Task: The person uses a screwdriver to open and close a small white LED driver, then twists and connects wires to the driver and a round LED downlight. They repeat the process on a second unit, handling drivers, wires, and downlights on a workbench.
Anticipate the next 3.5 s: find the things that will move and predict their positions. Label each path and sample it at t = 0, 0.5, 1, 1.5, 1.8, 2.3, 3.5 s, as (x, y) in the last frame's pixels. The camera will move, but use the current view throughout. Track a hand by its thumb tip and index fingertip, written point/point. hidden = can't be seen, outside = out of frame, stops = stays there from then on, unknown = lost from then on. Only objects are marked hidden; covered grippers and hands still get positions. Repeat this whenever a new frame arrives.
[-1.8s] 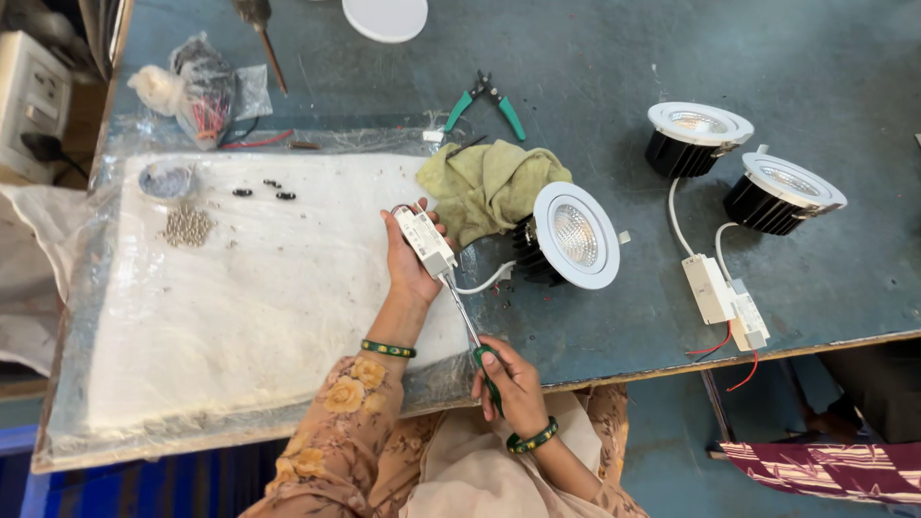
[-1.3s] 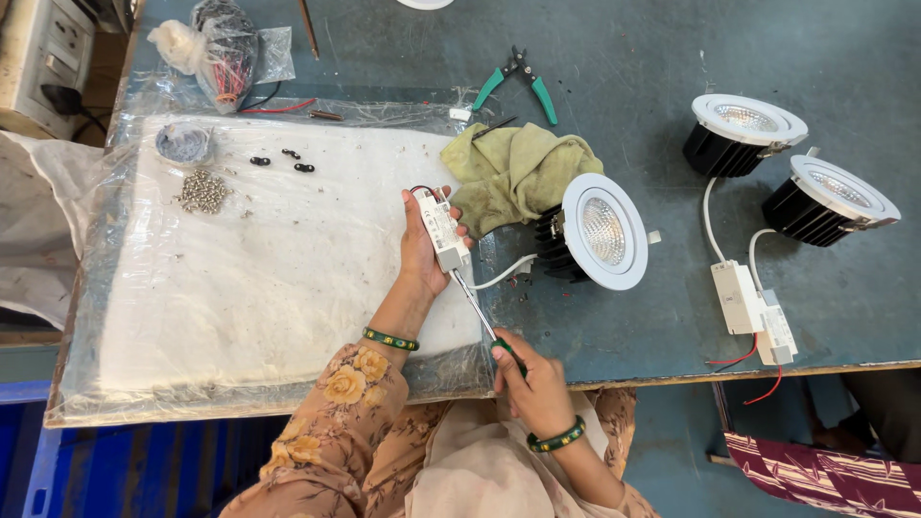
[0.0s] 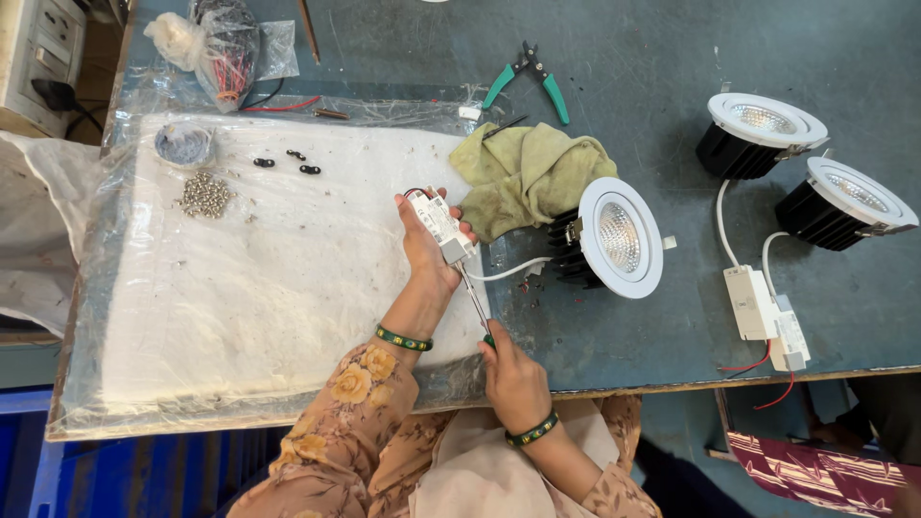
white LED driver: (440, 227) (444, 231) (457, 223) (454, 216) (457, 221) (422, 200) (450, 239)
green-handled screwdriver: (484, 322) (495, 330) (496, 326) (503, 316) (494, 332) (454, 332) (475, 351)
small grey terminal cover: (453, 252) (455, 259) (462, 249) (463, 243) (464, 247) (425, 226) (444, 257)
left hand: (396, 197)/(445, 191) (402, 197)/(452, 196) (425, 176)/(461, 191) (417, 178)/(454, 189) (422, 178)/(458, 191) (393, 150)/(432, 168) (436, 203)/(459, 216)
right hand: (484, 346)/(493, 322) (497, 350)/(481, 338) (504, 339)/(481, 335) (514, 328)/(505, 317) (512, 335)/(480, 336) (475, 340)/(442, 330) (497, 357)/(469, 350)

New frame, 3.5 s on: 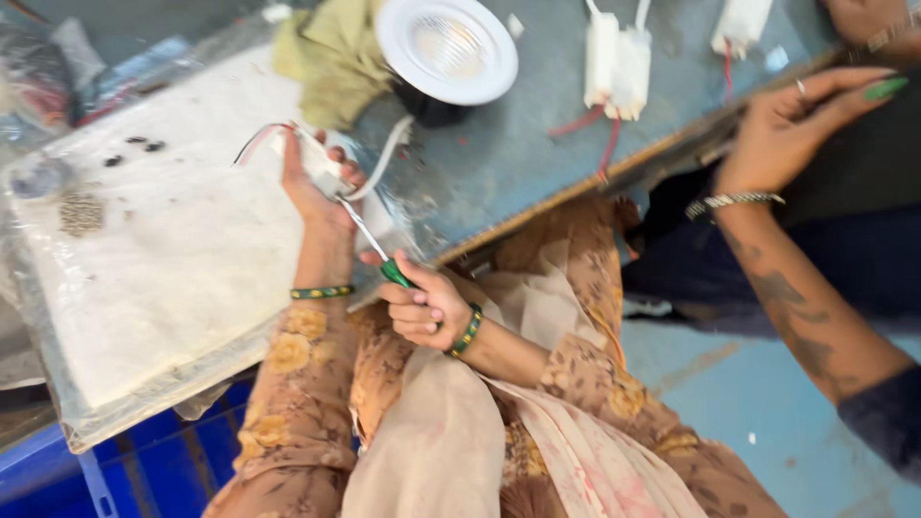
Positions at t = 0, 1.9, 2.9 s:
white LED driver: (319, 163) (270, 154) (270, 154)
green-handled screwdriver: (383, 256) outside outside
small grey terminal cover: (331, 184) (342, 76) (342, 76)
left hand: (282, 134)/(318, 135) (415, 356)/(423, 316) (481, 317)/(477, 307)
right hand: (404, 251)/(367, 257) (577, 171)/(568, 149) (504, 138)/(495, 159)

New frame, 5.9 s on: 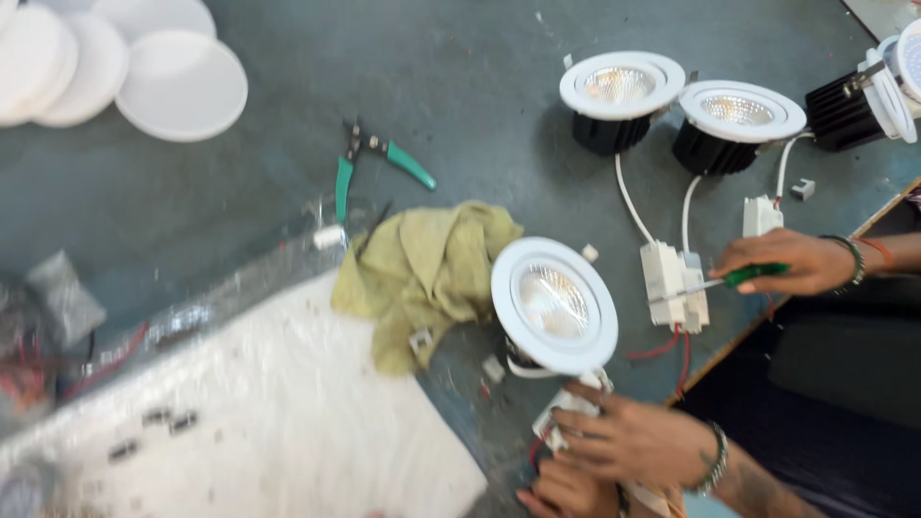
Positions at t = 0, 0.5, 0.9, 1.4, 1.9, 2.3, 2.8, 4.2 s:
left hand: outside/(422, 516) outside outside/(368, 505) (503, 484)/(503, 471) (555, 458)/(557, 426) (555, 458)/(553, 421) (553, 452)/(551, 423) (515, 408)/(510, 399)
right hand: (551, 476)/(563, 471) (548, 467)/(556, 462) outside (631, 340)/(615, 350) (589, 360)/(599, 368) (593, 366)/(601, 375) (595, 366)/(602, 375) (579, 351)/(595, 362)

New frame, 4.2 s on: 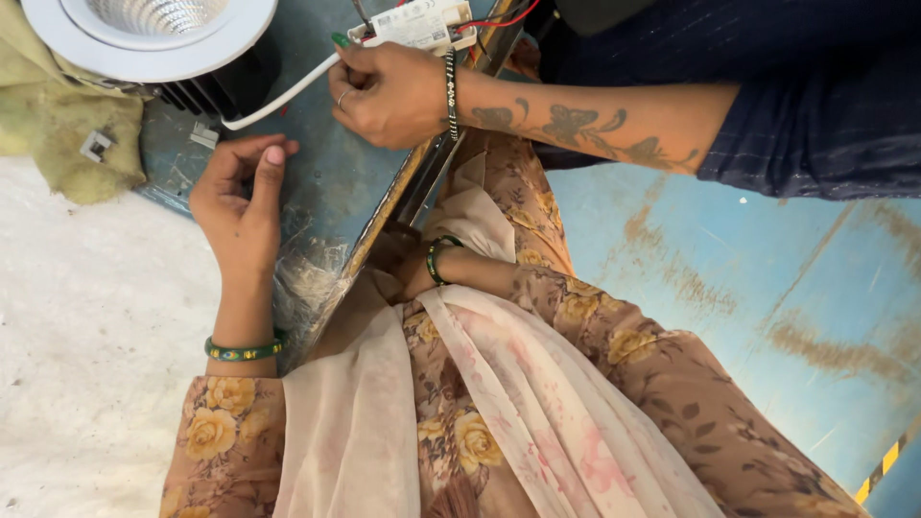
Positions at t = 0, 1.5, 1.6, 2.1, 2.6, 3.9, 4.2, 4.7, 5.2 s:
left hand: (276, 147)/(277, 142) (335, 167)/(327, 162) (335, 167)/(327, 160) (334, 164)/(329, 159) (330, 153)/(327, 152) (189, 155)/(203, 144) (165, 159)/(183, 149) (113, 107)/(74, 77) (122, 75)/(124, 48)
right hand: (363, 50)/(370, 49) (389, 120)/(367, 120) (417, 128)/(396, 143) (465, 16)/(414, 56) (546, 18)/(478, 36) outside outside outside outside

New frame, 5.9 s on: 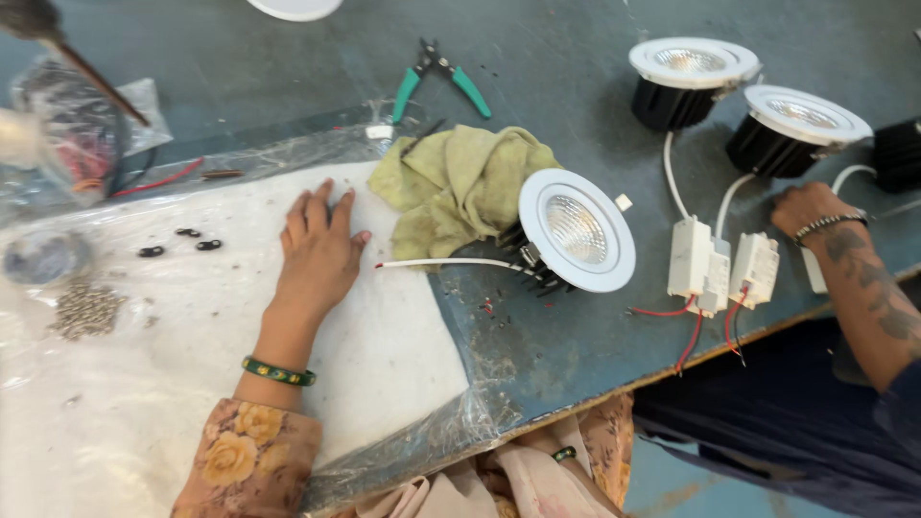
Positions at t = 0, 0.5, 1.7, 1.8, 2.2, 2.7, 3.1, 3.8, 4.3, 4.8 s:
white downlight cable: (449, 260) (449, 260) (496, 288) (498, 287) (499, 292) (502, 292) (507, 296) stops
left hand: (365, 233)/(348, 193) (407, 279)/(405, 245) (421, 367)/(416, 356) (416, 366)/(413, 356) (439, 377)/(434, 363) (444, 372)/(436, 365) (440, 366)/(431, 362) (448, 384)/(444, 375) (426, 359)/(422, 359) (452, 385)/(450, 370)
right hand: (783, 219)/(781, 216) (650, 294)/(680, 262) (453, 352)/(452, 345) (464, 352)/(460, 347) (464, 363)/(463, 356) (460, 376)/(460, 368) (459, 377)/(460, 376) (465, 376)/(467, 377) stops

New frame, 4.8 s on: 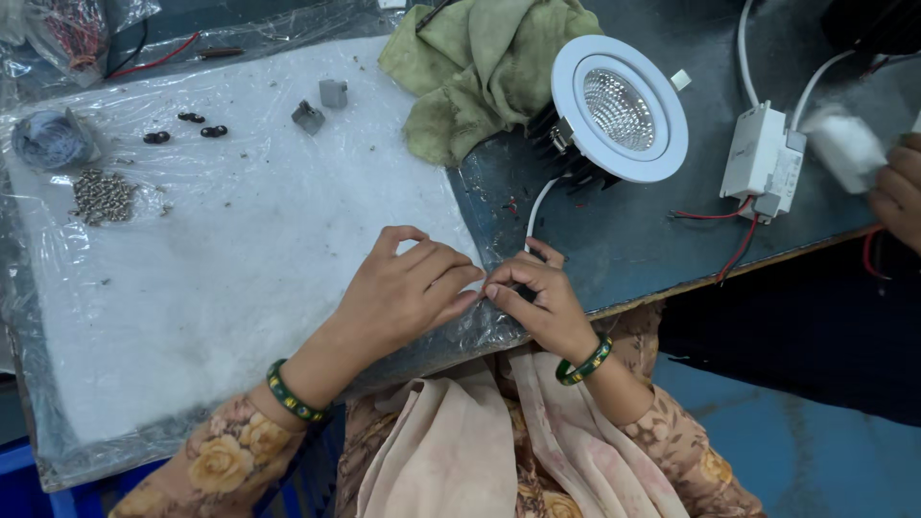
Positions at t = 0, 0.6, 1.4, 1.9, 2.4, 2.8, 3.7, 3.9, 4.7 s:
white downlight cable: (537, 206) (524, 201) (513, 197) (513, 195) (515, 195) (517, 197) (517, 191) stops
left hand: (469, 295)/(468, 280) (456, 294)/(445, 285) (426, 288)/(436, 274) (425, 250)/(408, 270) (429, 282)/(428, 269) (440, 256)/(432, 286) (444, 258)/(438, 277) (433, 249)/(414, 281) (429, 239)/(427, 258)
right hand: (491, 291)/(491, 294) (469, 292)/(476, 291) (460, 277)/(461, 274) (452, 274)/(456, 275) (453, 276)/(459, 271) (456, 269)/(460, 277) (454, 263)/(460, 273) (453, 264)/(458, 271) (462, 267)/(463, 265)

